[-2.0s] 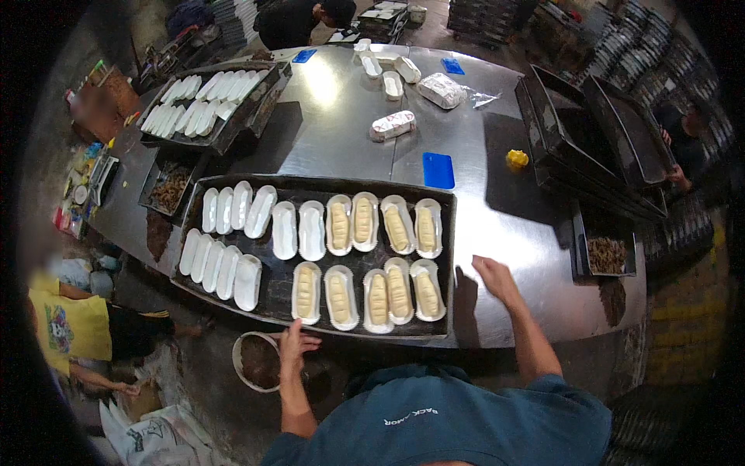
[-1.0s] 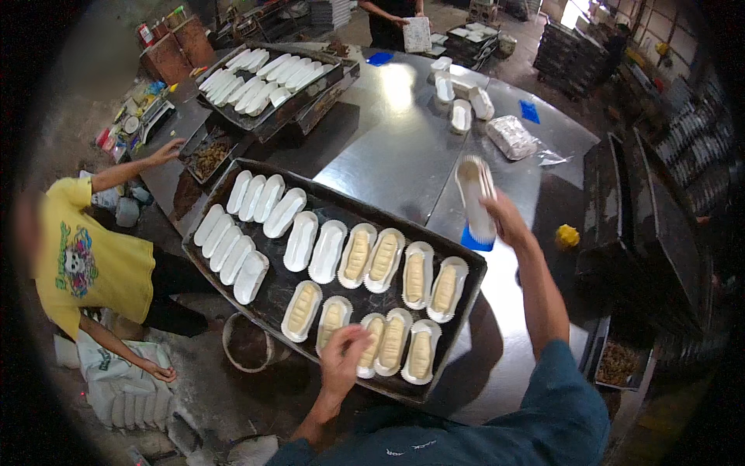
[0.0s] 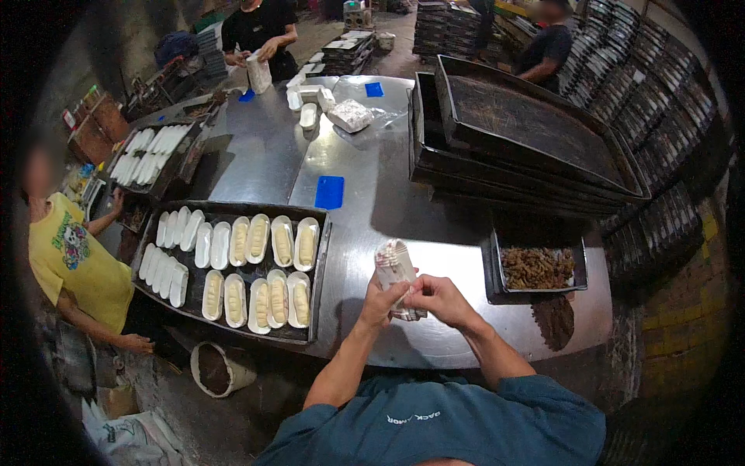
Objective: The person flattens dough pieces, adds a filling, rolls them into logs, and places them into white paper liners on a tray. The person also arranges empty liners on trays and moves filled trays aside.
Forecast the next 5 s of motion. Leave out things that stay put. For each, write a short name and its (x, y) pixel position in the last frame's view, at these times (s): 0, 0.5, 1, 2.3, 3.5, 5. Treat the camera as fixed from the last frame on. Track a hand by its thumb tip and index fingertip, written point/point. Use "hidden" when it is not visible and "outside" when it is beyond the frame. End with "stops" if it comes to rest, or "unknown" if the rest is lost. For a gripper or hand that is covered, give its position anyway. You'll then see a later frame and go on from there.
stack of white printed paper liners: (398, 277) (375, 251) (435, 206) (398, 240) (434, 235) (479, 230)
white paper liner: hidden (481, 83) (465, 109) stops
left hand: (406, 283)/(405, 262) (379, 252)/(377, 233) (440, 216)/(432, 195) (402, 236)/(388, 216) (430, 233)/(414, 213) (464, 225)/(459, 212)
right hand: (406, 299)/(410, 299) (483, 84)/(489, 93) (437, 234)/(438, 233) (459, 126)/(461, 128) (450, 227)/(445, 221) (493, 230)/(502, 233)

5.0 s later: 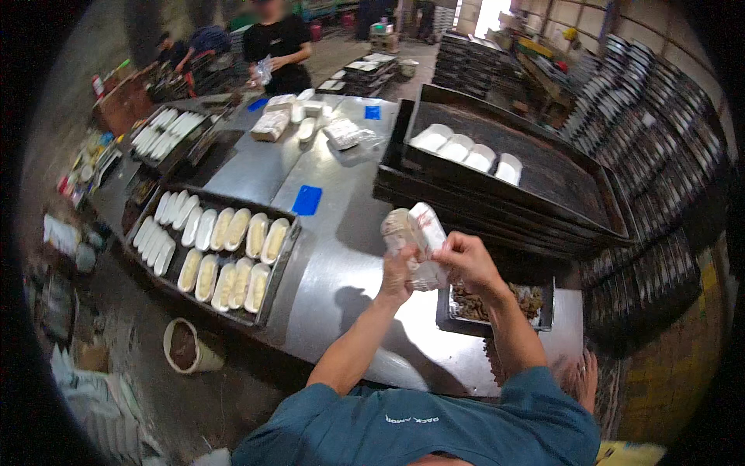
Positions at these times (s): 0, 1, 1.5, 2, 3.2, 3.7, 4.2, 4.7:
stack of white printed paper liners: (407, 248) (426, 250) (415, 270) (447, 267) (524, 266) (486, 272) (525, 254) (497, 262)
white paper liner: hidden (453, 240) (548, 181) (546, 188) stops
white paper liner: hidden hidden hidden hidden hidden (608, 197) (610, 222) (610, 222)
left hand: (410, 246)/(412, 235) (428, 246)/(432, 240) (413, 264)/(416, 256) (449, 265)/(447, 253) (530, 274)/(522, 257) (491, 268)/(482, 255) (533, 262)/(524, 247) (504, 260)/(493, 245)
right hand: (433, 254)/(444, 258) (471, 245)/(472, 252) (539, 186)/(545, 187) (453, 283)/(456, 286) (526, 295)/(525, 295) (607, 206)/(608, 208) (534, 282)/(535, 279) (593, 209)/(591, 209)

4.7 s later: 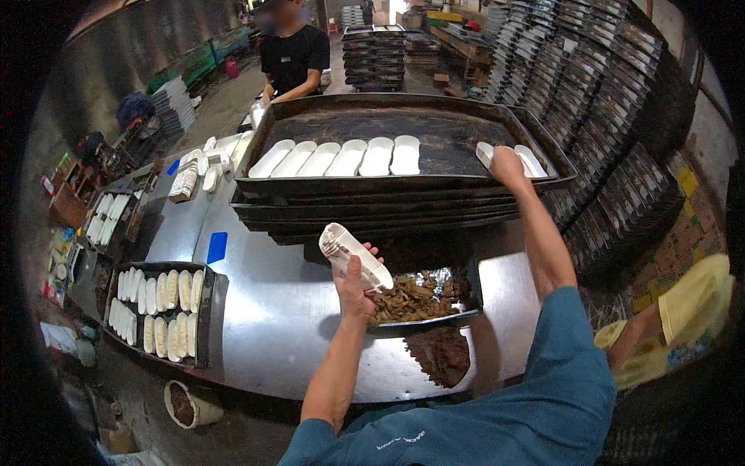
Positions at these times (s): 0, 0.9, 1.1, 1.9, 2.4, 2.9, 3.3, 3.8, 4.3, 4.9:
stack of white printed paper liners: (355, 257) (359, 249) (360, 241) (333, 267) (338, 270) (366, 251) (331, 253) (281, 338) (352, 236) (328, 280)
white paper liner: (405, 155) (405, 155) (405, 155) (405, 155) (405, 155) (405, 155) (405, 155) (455, 107) (491, 132) (491, 132)
white paper liner: hidden hidden hidden hidden (457, 110) (503, 128) stops
left hand: (354, 255)/(352, 240) (358, 246)/(355, 231) (371, 244)/(363, 226) (337, 269)/(336, 256) (320, 268)/(338, 258) (366, 248)/(362, 239) (328, 251)/(326, 234) (276, 335)/(270, 327) (356, 243)/(353, 228) (320, 282)/(327, 271)
right hand: (486, 156)/(486, 156) (422, 206)/(420, 201) (377, 265)/(385, 262) (362, 279)/(365, 276) (470, 129)/(470, 127) (407, 234)/(401, 229) (415, 155)/(429, 160) (468, 115)/(474, 113) (387, 243)/(387, 243) (463, 117)/(467, 110)

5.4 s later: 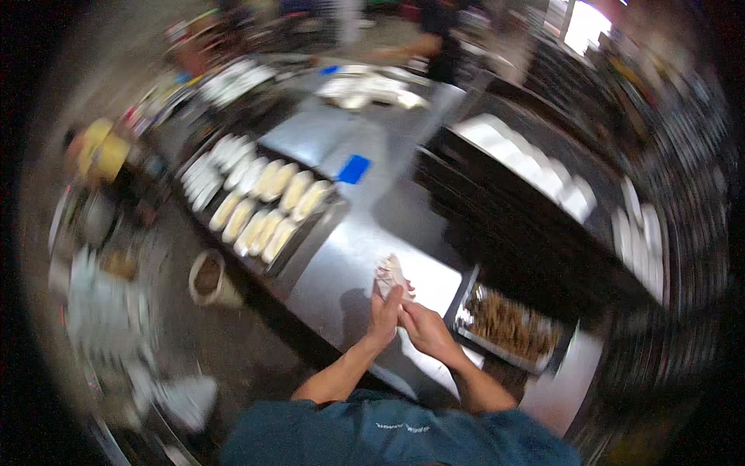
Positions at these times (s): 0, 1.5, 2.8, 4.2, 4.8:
stack of white printed paper liners: (393, 283) (477, 250) (371, 144) (394, 171) (436, 176)
left hand: (392, 287)/(391, 277) (455, 248)/(460, 235) (365, 156)/(391, 147) (365, 166)/(391, 158) (409, 166)/(418, 156)
right hand: (400, 314)/(400, 308) (631, 182)/(628, 181) (387, 182)/(392, 177) (550, 122)/(556, 129) (470, 198)/(481, 199)

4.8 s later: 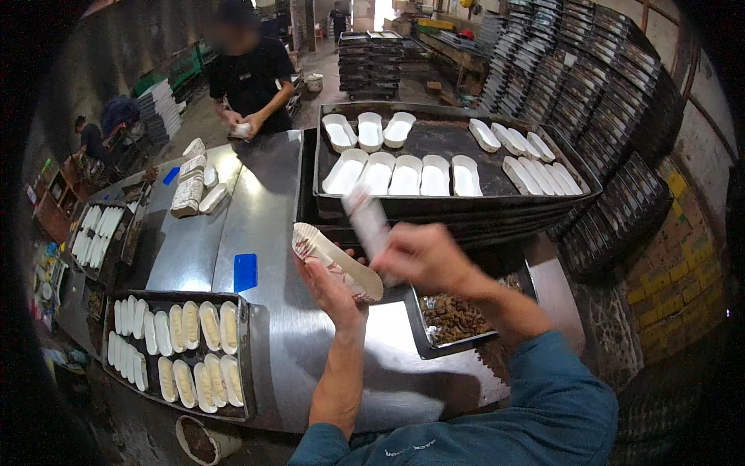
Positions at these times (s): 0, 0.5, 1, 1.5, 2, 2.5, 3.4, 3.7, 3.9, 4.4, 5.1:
stack of white printed paper liners: (336, 263) (331, 278) (357, 304) (365, 313) stops
large dark metal baking tray: (456, 154) (456, 154) (456, 154) (456, 154) (456, 154) (456, 154) (434, 131) (384, 142) (339, 178) (365, 189) (375, 173)
white paper liner: (345, 171) (345, 171) (345, 171) (345, 171) (345, 171) (345, 171) (312, 139) (269, 199) (216, 257) (197, 330) (246, 361)
white paper liner: (375, 174) (375, 174) (375, 174) (375, 174) (375, 174) (375, 174) (347, 143) (306, 191) (259, 244) (248, 289) (282, 323)
white paper liner: (405, 176) (405, 176) (405, 176) (405, 176) (405, 176) (405, 176) (383, 143) (344, 183) (304, 235) (311, 248) (323, 283)
white paper liner: (435, 176) (435, 176) (435, 176) (435, 176) (435, 176) (435, 176) (413, 144) (382, 173) (355, 214) (371, 208) (357, 242)
white paper liner: (466, 176) (466, 176) (466, 176) (466, 176) (466, 176) (466, 176) (448, 146) (424, 160) (411, 191) (425, 178) (391, 203)
white paper liner: (524, 143) (524, 143) (524, 143) (524, 143) (524, 143) hidden hidden hidden hidden hidden (436, 66)
white paper liner: (568, 179) (568, 179) (568, 179) (568, 179) (568, 179) (568, 179) (552, 142) (543, 125) (539, 120) (526, 106) (502, 82)
white paper liner: (556, 179) (556, 179) (556, 179) (556, 179) (556, 179) (556, 179) hidden hidden hidden hidden (496, 89)
white paper liner: (545, 178) (545, 178) (545, 178) (545, 178) (545, 178) (545, 178) hidden hidden hidden hidden (486, 95)
white paper liner: (533, 177) (533, 177) (533, 177) (533, 177) (533, 177) hidden hidden hidden hidden hidden (475, 102)
white paper liner: (519, 176) (519, 176) (519, 176) (519, 176) (519, 176) (515, 168) (507, 152) (489, 135) (490, 145) (479, 134) (464, 118)
white paper liner: (540, 146) (540, 146) (540, 146) (540, 146) (540, 146) (540, 146) hidden hidden hidden hidden (450, 59)
white paper liner: (508, 139) (508, 139) (508, 139) (508, 139) (508, 139) (502, 130) (492, 113) hidden hidden hidden (432, 69)
white paper liner: (484, 135) (484, 135) (484, 135) (484, 135) (484, 135) (481, 127) (474, 108) (443, 99) (429, 101) (420, 89) (408, 74)
white paper liner: (340, 132) (340, 132) (340, 132) (340, 132) (340, 132) (340, 132) (319, 96) (257, 142) (191, 184) (140, 250) (174, 287)
white paper liner: (370, 130) (370, 130) (370, 130) (370, 130) (370, 130) (370, 130) (352, 96) (297, 130) (237, 157) (192, 203) (212, 216)
white paper liner: (398, 128) (398, 128) (398, 128) (398, 128) (398, 128) (398, 128) (388, 98) (336, 116) (283, 135) (249, 159) (255, 170)
white paper liner: (369, 225) (433, 127) (433, 127) (433, 127) (433, 127) (433, 127) (422, 103) (381, 108) (342, 118) (323, 129) (313, 143)
white paper liner: hidden hidden (435, 146) (459, 127) (459, 127) (459, 127) (449, 106) (412, 103) (384, 109) (373, 114) (349, 111)
white paper liner: hidden hidden hidden hidden (348, 317) (505, 118) hidden hidden hidden hidden hidden
left hand: (302, 265)/(301, 243) (303, 286)/(308, 265) (336, 295)/(347, 287) (299, 188)/(291, 175) (279, 230)/(276, 217) (314, 150)/(297, 141) (287, 140)/(287, 121) (246, 213)/(237, 181) (188, 276)/(176, 236) (195, 397)/(173, 371) (244, 395)/(191, 352)
right hand: (381, 265)/(391, 255) (381, 149)/(374, 147) (445, 184)/(448, 193) (440, 144)/(440, 146) (362, 333)/(364, 324) (513, 131)/(505, 124) (527, 182)/(532, 172) (521, 158)/(523, 149) (523, 162)/(528, 147) (496, 125)/(492, 113) (480, 147)/(479, 135)

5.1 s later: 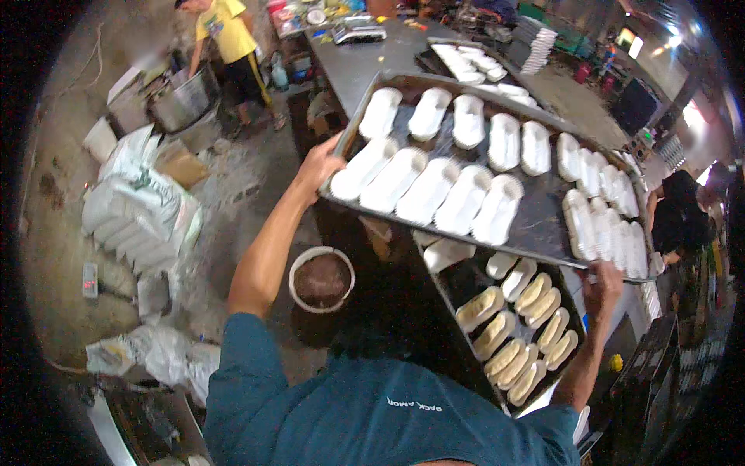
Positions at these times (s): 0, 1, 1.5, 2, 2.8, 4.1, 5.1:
large dark metal baking tray: (501, 181) (494, 173) (505, 172) (513, 167) (538, 168) stops
white paper liner: (363, 168) (392, 133) (392, 117) (412, 101) (436, 94) (436, 94) hidden
white paper liner: (395, 179) (413, 144) (409, 126) (427, 112) (446, 102) (446, 102) hidden
white paper liner: (428, 191) (437, 156) (428, 138) (441, 124) (455, 110) (455, 110) hidden
white paper liner: (462, 200) (459, 168) (447, 150) (455, 136) (465, 120) (465, 120) hidden
white paper liner: (497, 210) (481, 184) (468, 164) (471, 149) (476, 130) (476, 130) hidden
white paper liner: (609, 184) (582, 216) (584, 212) (590, 219) (593, 215) (593, 215) hidden
white paper liner: (638, 250) (588, 269) (582, 263) (581, 271) (580, 259) (580, 259) hidden
white paper liner: (626, 246) (576, 262) (573, 250) (569, 259) (569, 243) (569, 243) hidden
white paper liner: (615, 239) (567, 250) (563, 238) (559, 240) (557, 223) (557, 223) hidden
white paper liner: (601, 231) (555, 237) (552, 225) (546, 221) (545, 205) (545, 205) hidden
white paper liner: (580, 225) (538, 224) (534, 210) (529, 203) (529, 184) (529, 184) hidden
white paper liner: (626, 193) (591, 225) (592, 222) (601, 232) (602, 231) (602, 231) hidden
white paper liner: (589, 172) (570, 204) (574, 197) (580, 201) (583, 197) (583, 197) hidden
white paper liner: (569, 157) (560, 191) (562, 184) (567, 184) (570, 178) (570, 178) hidden
white paper liner: (381, 113) (411, 103) (418, 90) (442, 81) (463, 78) (463, 78) hidden
white paper liner: (430, 113) (445, 114) (449, 100) (466, 92) (480, 88) (480, 88) hidden
white paper liner: (468, 120) (474, 125) (476, 111) (491, 105) (498, 99) (498, 99) hidden
white paper liner: (504, 141) (499, 143) (497, 130) (507, 123) (510, 112) (510, 112) hidden
white paper liner: (536, 148) (521, 158) (520, 146) (529, 140) (532, 130) (532, 130) hidden
stack of white printed paper liners: hidden hidden hidden hidden hidden (588, 361) (586, 457)
left hand: (344, 166)/(353, 135) (370, 125)/(379, 111) (431, 160)/(416, 160) (440, 140)/(434, 131) (438, 107)/(429, 112) (508, 392)/(521, 376) (588, 458)/(591, 452)
right hand: (589, 279)/(596, 270) (547, 254)/(554, 250) (553, 244)/(568, 240) (583, 293)/(599, 280) (582, 262)/(591, 264) (593, 357)/(592, 356) outside

